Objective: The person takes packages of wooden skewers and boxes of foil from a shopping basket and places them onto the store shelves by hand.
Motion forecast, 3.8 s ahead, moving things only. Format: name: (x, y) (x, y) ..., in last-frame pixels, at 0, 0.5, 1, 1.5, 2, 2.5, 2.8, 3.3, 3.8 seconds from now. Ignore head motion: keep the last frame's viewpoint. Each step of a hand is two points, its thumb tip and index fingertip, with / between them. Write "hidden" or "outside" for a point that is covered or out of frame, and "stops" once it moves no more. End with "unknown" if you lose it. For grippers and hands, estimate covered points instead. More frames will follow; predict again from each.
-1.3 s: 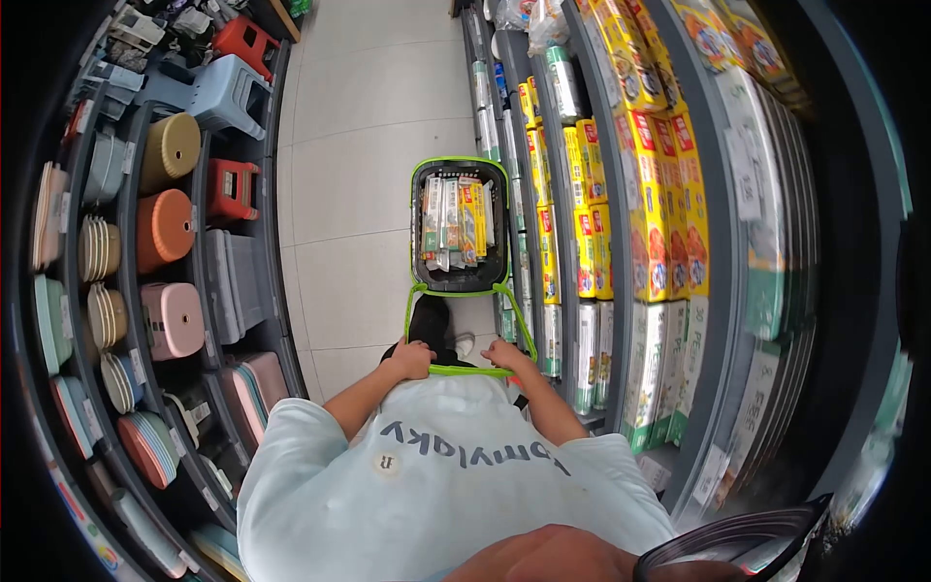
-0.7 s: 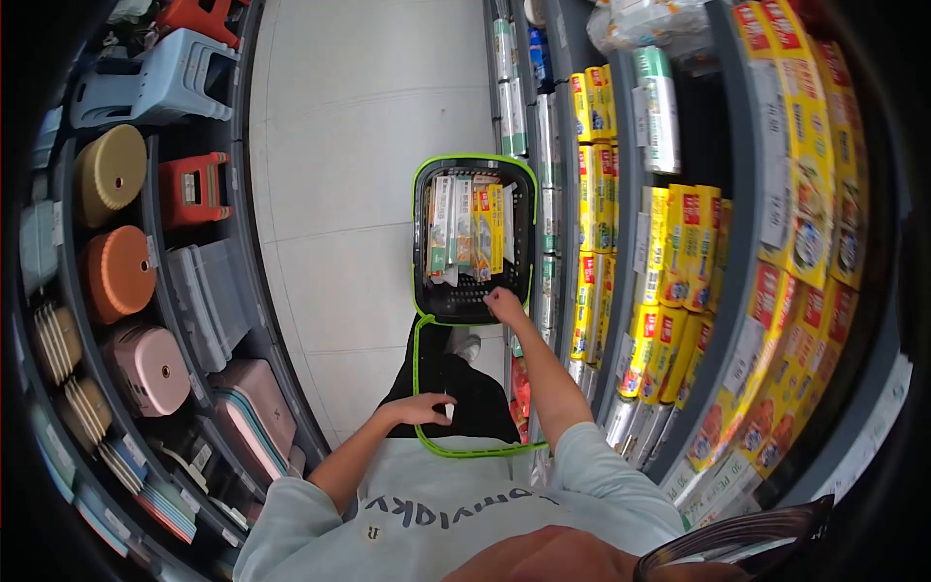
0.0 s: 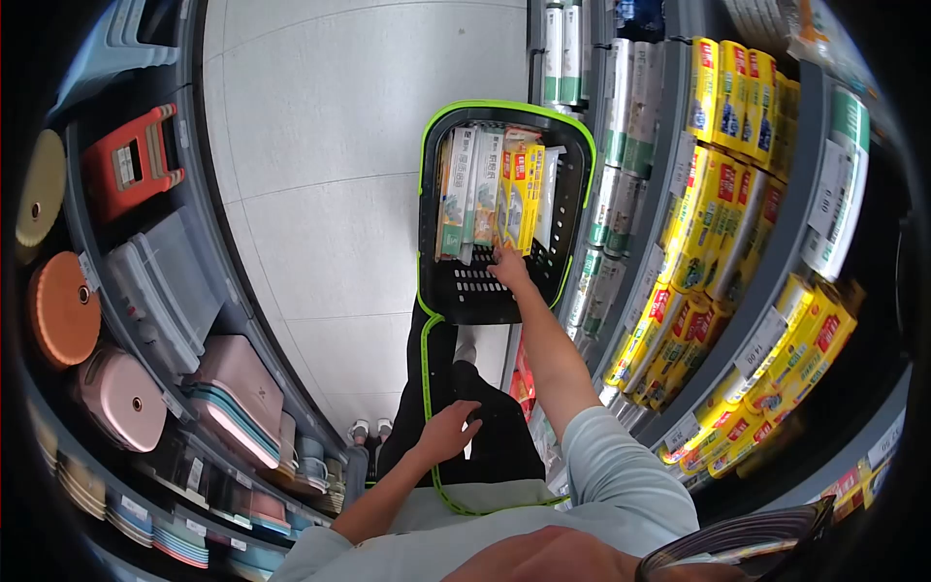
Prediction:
yellow and silver Glad aluminum foil box: (511, 199) (512, 204) (513, 196) (513, 194) (560, 351) outside outside outside outside
left hand: (480, 424)/(479, 406) (487, 413)/(486, 396) (489, 415)/(489, 399) (500, 446)/(498, 427) (527, 510)/(517, 482) outside outside unknown
right hand: (487, 268)/(497, 256) (486, 280)/(495, 259) (493, 269)/(499, 253) (499, 262)/(504, 255) (565, 489)/(566, 482) outside outside outside outside

